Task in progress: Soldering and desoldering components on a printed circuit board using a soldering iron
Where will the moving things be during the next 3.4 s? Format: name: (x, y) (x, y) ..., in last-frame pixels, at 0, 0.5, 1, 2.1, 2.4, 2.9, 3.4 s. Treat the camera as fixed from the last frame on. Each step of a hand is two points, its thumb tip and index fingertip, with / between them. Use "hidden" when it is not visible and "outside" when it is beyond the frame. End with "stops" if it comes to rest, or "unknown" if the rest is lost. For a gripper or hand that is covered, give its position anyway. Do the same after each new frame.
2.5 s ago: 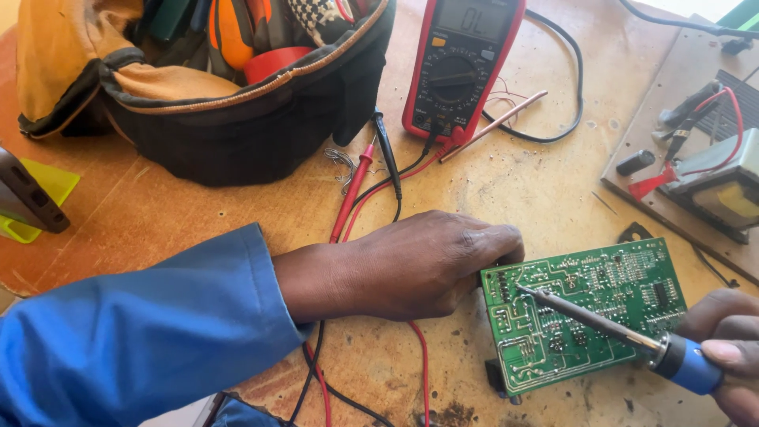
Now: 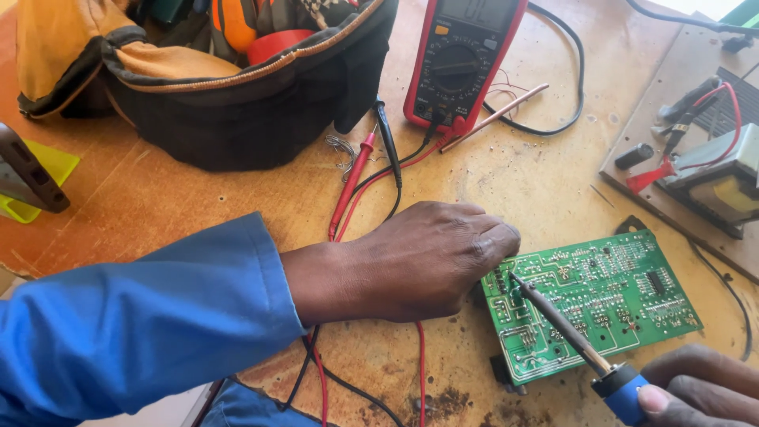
blue-handled soldering iron: hidden hidden (623, 370) outside outside outside outside
green printed circuit board: (589, 304) (590, 303) (590, 309) (728, 251) (697, 256) (674, 252) (677, 235)
left hand: (462, 274)/(488, 264) (460, 284)/(490, 267) (472, 274)/(498, 270) (609, 250)/(572, 272) (608, 275)/(582, 282) (607, 296)/(581, 288) (569, 299)/(570, 283)

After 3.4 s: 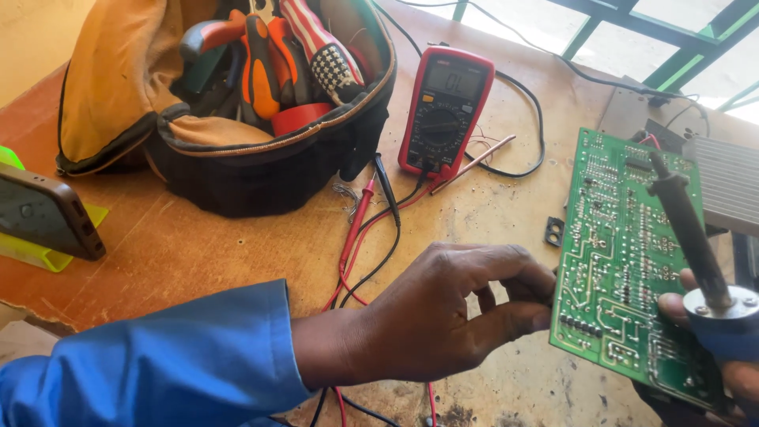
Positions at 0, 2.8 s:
blue-handled soldering iron: (728, 316) (619, 347)
green printed circuit board: (632, 263) (555, 284)
left hand: (552, 319)/(551, 306) (481, 292)/(491, 292)
right hand: (714, 377)/(692, 286) (690, 389)/(644, 330)

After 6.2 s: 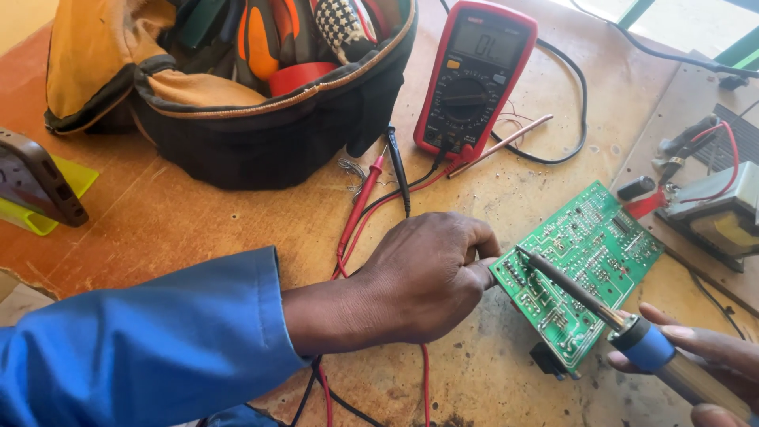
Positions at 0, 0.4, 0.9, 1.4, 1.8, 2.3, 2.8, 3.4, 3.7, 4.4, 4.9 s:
blue-handled soldering iron: (636, 337) (651, 348) (639, 349) (625, 351) (663, 298) (608, 296) (606, 302) (616, 322) (606, 311) (611, 287) (607, 289)
green printed circuit board: (576, 272) (575, 272) (570, 271) (568, 268) (569, 270) (565, 263) (550, 253) (554, 252) (568, 248) (554, 246) (554, 246)
small black electronic component: hidden hidden hidden hidden hidden (525, 299) (523, 302) (524, 302) (523, 270) (554, 326) (568, 344)
left hand: (501, 272)/(492, 277) (483, 274)/(492, 273) (462, 278)/(478, 275) (460, 298)/(475, 281) (492, 297)/(487, 293) (514, 307)/(504, 308) (505, 312)/(499, 305) (513, 312)/(492, 316) (516, 285)/(501, 281) (555, 350)/(530, 337) (567, 359)/(560, 358)
right hand: (702, 411)/(668, 327) (700, 365)/(663, 317) unknown

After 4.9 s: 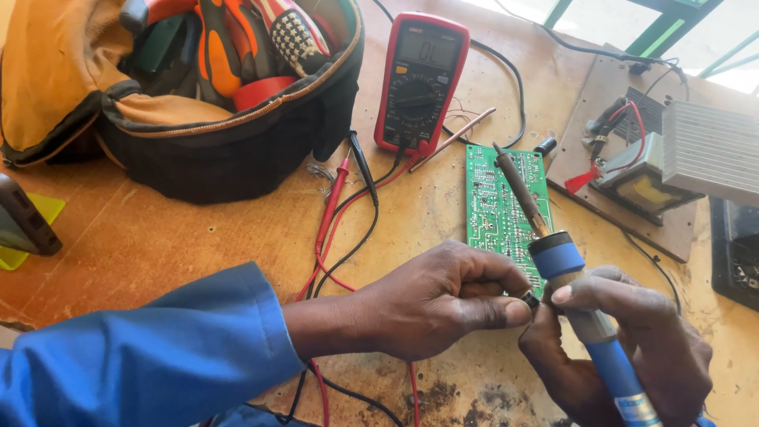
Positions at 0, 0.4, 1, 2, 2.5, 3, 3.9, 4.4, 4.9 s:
blue-handled soldering iron: (554, 250) (558, 242) (585, 242) (573, 268) (573, 270) (593, 247) (570, 270) (592, 266) (671, 221)
left hand: (529, 314)/(524, 314) (538, 320)/(545, 317) (554, 298)/(538, 313) (539, 302)/(538, 301) (539, 304)/(535, 305) (538, 286)/(524, 288) (553, 323)/(533, 343) (555, 331)/(541, 349) (531, 305)/(554, 299)
right hand: (544, 298)/(573, 293) (557, 307)/(594, 276) (551, 288)/(617, 291) (548, 317)/(595, 318) (552, 323)/(608, 317) (572, 316)/(565, 267) (551, 342)/(598, 317) (580, 326)/(621, 313) (617, 264)/(662, 270)

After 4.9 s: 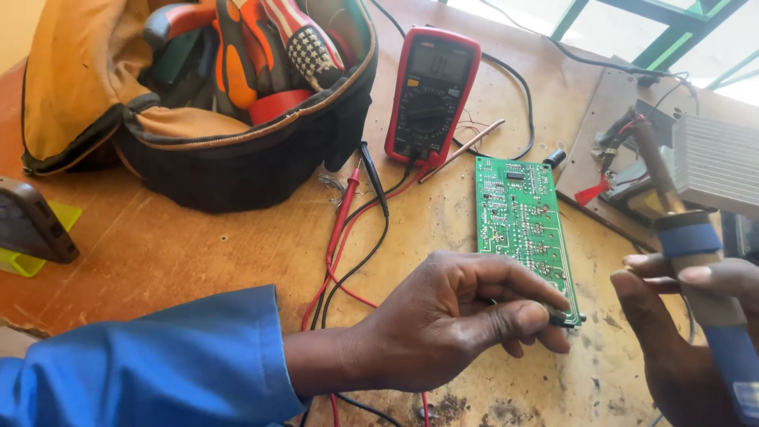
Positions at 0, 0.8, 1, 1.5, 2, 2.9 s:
blue-handled soldering iron: (685, 230) (668, 272) (671, 270) (687, 280) (681, 293) (682, 295)
small black electronic component: (557, 317) (568, 341) (572, 343) (583, 352) (585, 371) (581, 378)
left hand: (547, 315)/(569, 309) (554, 349)/(573, 327) (559, 353)/(579, 330) (564, 353)/(576, 337) (550, 380)/(575, 369) (562, 383)/(572, 363)
right hand: (630, 273)/(677, 279) (584, 360)/(640, 324) (587, 357)/(646, 330) (597, 375)/(656, 345) (625, 426)/(648, 377) outside/(655, 373)

